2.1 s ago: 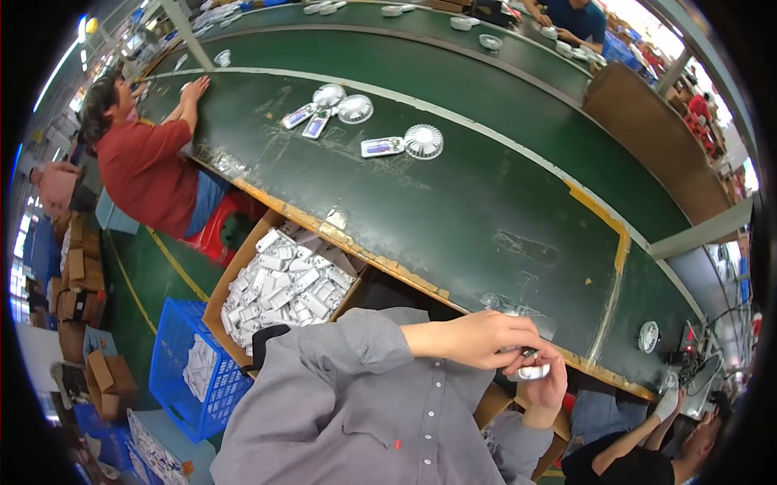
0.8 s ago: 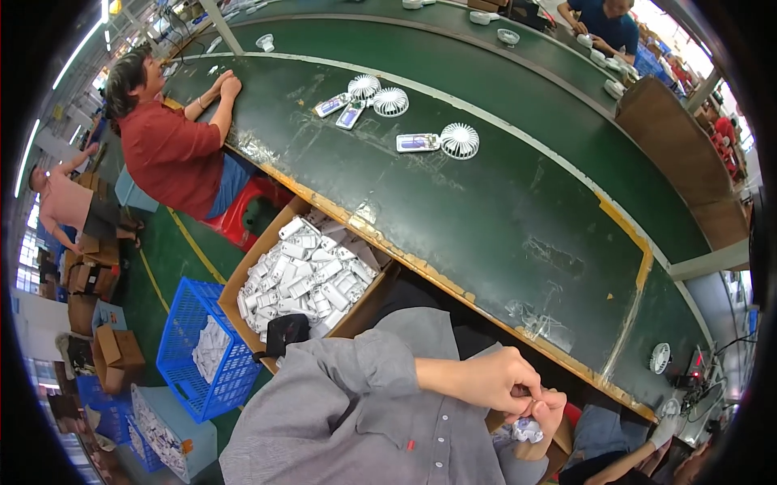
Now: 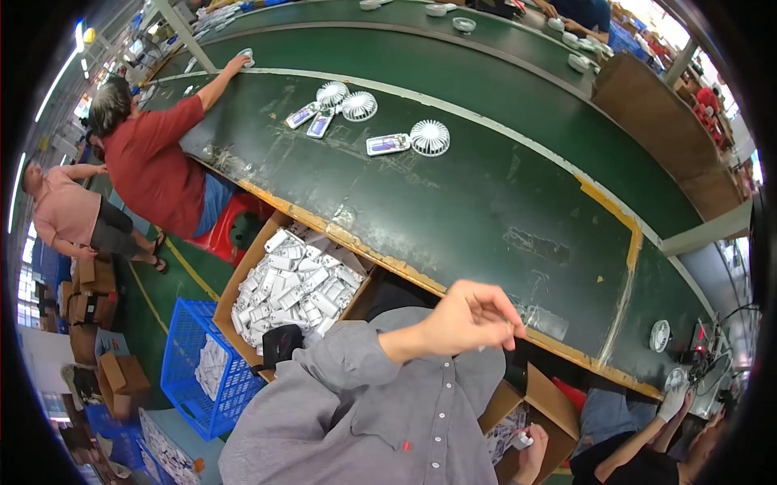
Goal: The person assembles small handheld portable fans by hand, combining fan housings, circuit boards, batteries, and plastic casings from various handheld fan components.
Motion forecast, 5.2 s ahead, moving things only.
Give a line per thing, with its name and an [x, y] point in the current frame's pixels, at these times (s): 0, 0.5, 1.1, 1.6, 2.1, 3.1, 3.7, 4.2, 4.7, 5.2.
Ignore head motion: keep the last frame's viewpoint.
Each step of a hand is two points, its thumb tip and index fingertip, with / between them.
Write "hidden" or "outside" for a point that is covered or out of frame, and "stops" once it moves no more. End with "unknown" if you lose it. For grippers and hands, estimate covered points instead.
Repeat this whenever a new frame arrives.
white fan head with circuit board: hidden hidden [531, 350] [551, 318] [629, 327] [651, 320] stops
white fan head with circuit board: [429, 138] [429, 138] [429, 138] [429, 138] [449, 143] [503, 242] [495, 292] hidden hidden hidden
white handle casing with battery: [387, 144] [387, 144] [387, 144] [387, 144] [421, 157] [527, 270] [501, 351] [504, 387] [495, 395] [492, 405]
left hand: [506, 331]/[513, 325] [552, 326]/[562, 319] [514, 373]/[553, 317] [518, 318]/[536, 238] [419, 173]/[409, 166] [494, 264]/[516, 231] [489, 308]/[509, 269] [499, 362]/[523, 356] [492, 371]/[505, 367] [481, 383]/[499, 374]
right hand: [529, 427]/[523, 431] [549, 355]/[538, 326] [508, 318]/[498, 300] [563, 334]/[556, 306] [620, 340]/[628, 331] [522, 277]/[533, 266] [523, 351]/[511, 340] [506, 360]/[495, 356] [499, 370]/[488, 380] [497, 375]/[483, 389]

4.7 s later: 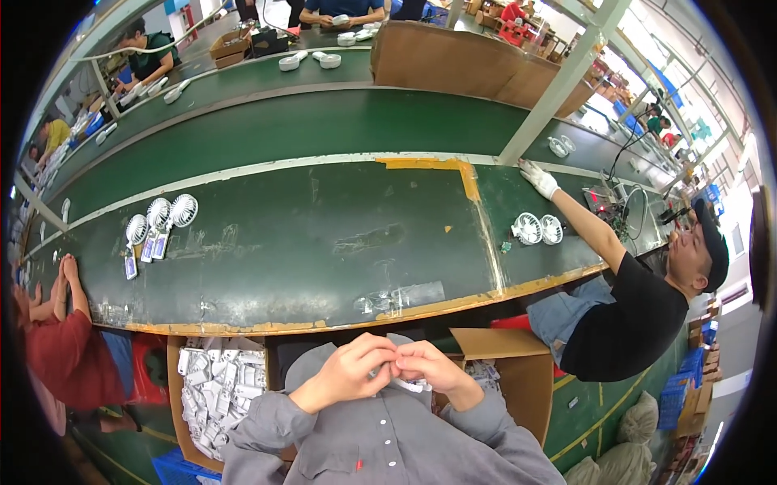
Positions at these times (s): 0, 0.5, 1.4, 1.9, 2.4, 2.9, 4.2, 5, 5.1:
white fan head with circuit board: hidden hidden [367, 407] [331, 357] [365, 365] [394, 371] [539, 231] stops
white fan head with circuit board: [183, 210] [183, 210] [183, 210] [183, 210] [183, 210] [183, 210] [304, 204] [392, 277] [389, 284]
white fan head with circuit board: [159, 213] [159, 213] [159, 213] [159, 213] [159, 213] [159, 213] [264, 199] [271, 205] [271, 205]
white fan head with circuit board: [136, 228] [136, 228] [136, 228] [136, 228] [136, 228] [136, 228] [230, 200] [238, 199] [238, 199]
white handle casing with battery: [410, 383] [414, 392] [410, 400] [468, 392] hidden hidden hidden hidden hidden
white handle casing with battery: [160, 244] [160, 244] [160, 244] [160, 244] [160, 244] [160, 244] [276, 241] [367, 325] [391, 344]
white handle casing with battery: [131, 264] [131, 264] [131, 264] [131, 264] [131, 264] [131, 264] [226, 237] stops
left hand: [389, 367]/[394, 359] [387, 382]/[395, 367] [395, 375]/[395, 370] [325, 343]/[324, 335] [422, 369]/[430, 361] [348, 303]/[349, 284] [283, 253]/[266, 233] [390, 317]/[390, 298] [383, 323]/[388, 300]
right hand: [396, 363]/[395, 376] [398, 368]/[397, 384] [411, 358]/[417, 376] [467, 371]/[464, 383] [440, 351]/[430, 337] [403, 343]/[394, 343] [416, 295]/[429, 305] [409, 279]/[384, 276] [403, 281]/[376, 282]

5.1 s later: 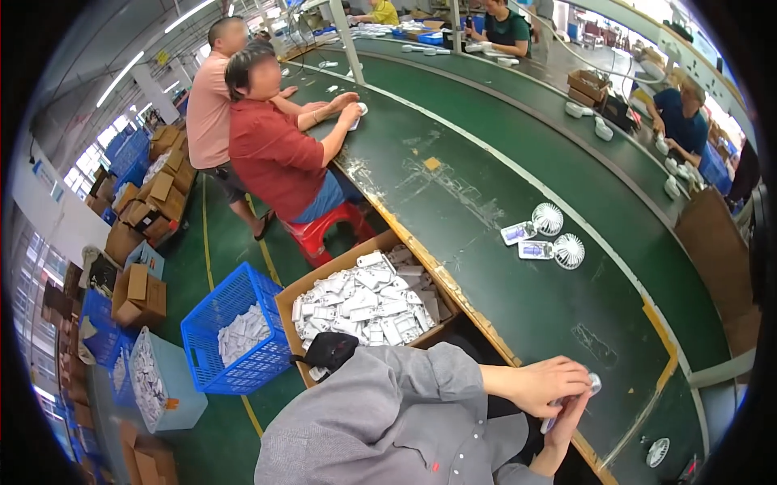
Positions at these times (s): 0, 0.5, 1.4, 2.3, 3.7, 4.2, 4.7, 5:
white fan head with circuit board: [588, 384] [495, 402] [543, 400] [534, 357] [628, 422] [661, 436] stops
white fan head with circuit board: [568, 251] [568, 251] [568, 251] [568, 251] [568, 251] [619, 301] [624, 354] [616, 380]
white handle casing with battery: [550, 421] [538, 427] [531, 458] outside hidden hidden hidden hidden
left hand: [560, 403]/[580, 394] [547, 415]/[561, 406] [522, 426]/[541, 422] [543, 377]/[551, 373] [521, 234]/[521, 201] [589, 305]/[610, 276] [593, 363]/[629, 320] [584, 395]/[624, 356]
right hand: [592, 392]/[575, 373] [558, 410]/[551, 410] [535, 431]/[524, 436] outside [615, 423]/[640, 429] [616, 415]/[632, 413] [554, 413]/[571, 409] [556, 389]/[584, 381]

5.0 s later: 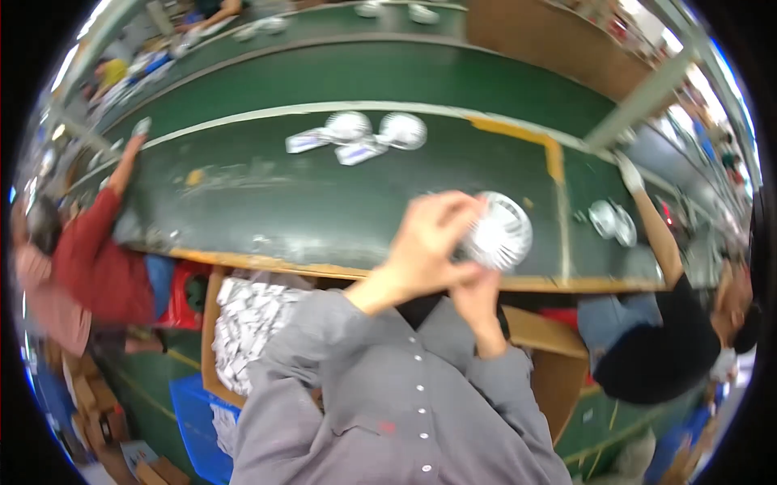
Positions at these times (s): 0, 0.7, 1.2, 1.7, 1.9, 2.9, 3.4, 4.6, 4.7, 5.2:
white fan head with circuit board: [495, 230] [392, 236] hidden hidden hidden [532, 296] [565, 288] [620, 262] stops
white fan head with circuit board: [402, 131] [402, 131] [402, 131] [402, 131] [402, 131] [402, 131] [402, 131] [465, 188] [424, 199] [394, 269]
white handle casing with battery: hidden [456, 308] [480, 318] [489, 315] [489, 335] hidden hidden hidden hidden hidden
white handle casing with battery: [361, 150] [361, 150] [361, 150] [361, 150] [361, 150] [361, 150] [361, 150] [467, 313] [449, 319] [473, 320]
left hand: [476, 264]/[483, 201] [416, 251]/[409, 228] [456, 316]/[466, 291] [463, 319]/[463, 311] [443, 303]/[442, 295] [456, 258]/[469, 250] [553, 298]/[560, 272] [460, 212]/[447, 153] [421, 212]/[412, 179] [467, 310]/[475, 295]
right hand: [452, 271]/[475, 243] [476, 291]/[458, 288] [466, 292]/[464, 299] [469, 308]/[463, 300] [497, 320]/[496, 326] [529, 309]/[530, 295] [565, 294]/[575, 280] [463, 266]/[461, 273] [471, 281]/[462, 285] [477, 282]/[476, 291]

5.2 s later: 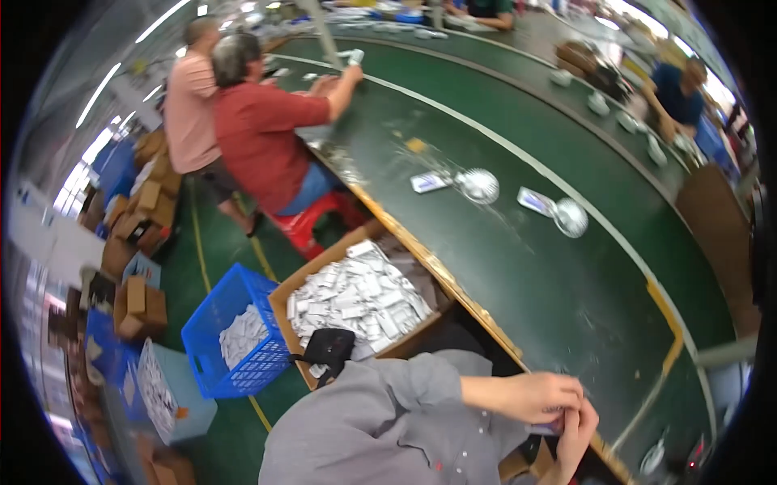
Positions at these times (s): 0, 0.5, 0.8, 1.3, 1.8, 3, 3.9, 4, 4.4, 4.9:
white fan head with circuit board: [543, 353] [486, 376] [491, 369] [500, 357] [510, 341] [631, 421] [656, 430] stops
white fan head with circuit board: [571, 217] [571, 217] [571, 217] [571, 217] [571, 217] [566, 214] [593, 369] [623, 362] [606, 364] hidden
white handle casing with battery: [546, 426] [529, 439] [533, 442] [534, 452] outside hidden hidden hidden hidden hidden
white handle casing with battery: [535, 201] [535, 201] [535, 201] [535, 201] [535, 201] [537, 202] [607, 381] [611, 407] [604, 410] [591, 419]
left hand: [559, 417]/[573, 410] [550, 409]/[554, 405] [551, 420]/[556, 414] [547, 426]/[556, 423] [544, 369]/[553, 365] [531, 202]/[531, 184] [574, 405]/[586, 394] [580, 401]/[596, 392] [571, 400]/[605, 383] [580, 417]/[594, 406]
right hand: [575, 399]/[568, 405] [560, 403]/[556, 395] [561, 417]/[548, 407] [562, 416]/[546, 424] [552, 471]/[543, 484] [625, 427]/[644, 417] [592, 387]/[603, 374] [598, 390]/[605, 381] [592, 402]/[603, 392] [582, 417]/[601, 390]

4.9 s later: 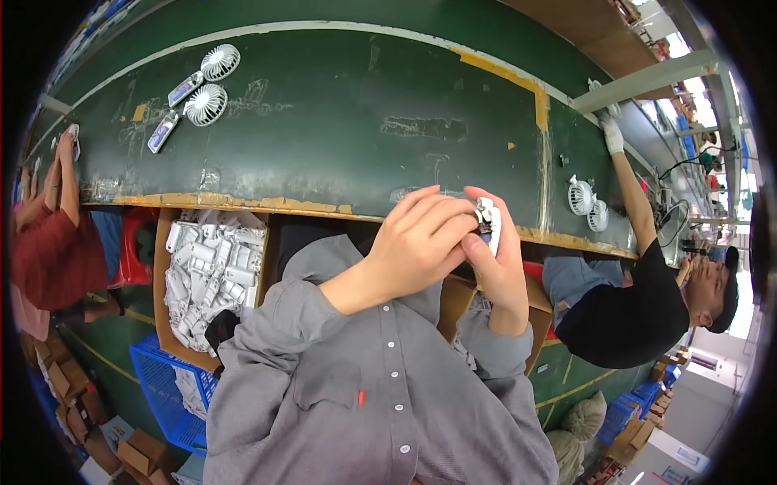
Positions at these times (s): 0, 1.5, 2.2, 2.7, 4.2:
white fan head with circuit board: hidden hidden hidden [297, 190] [533, 210]
white handle casing with battery: [487, 227] hidden [456, 292] hidden hidden
left hand: [466, 235]/[474, 215] [447, 254]/[452, 247] [443, 274]/[441, 269] [387, 219]/[387, 210] [317, 95]/[313, 73]
right hand: [469, 233]/[472, 190] [457, 247]/[454, 242] [451, 270]/[455, 280] [492, 335]/[497, 327] [554, 205]/[550, 196]

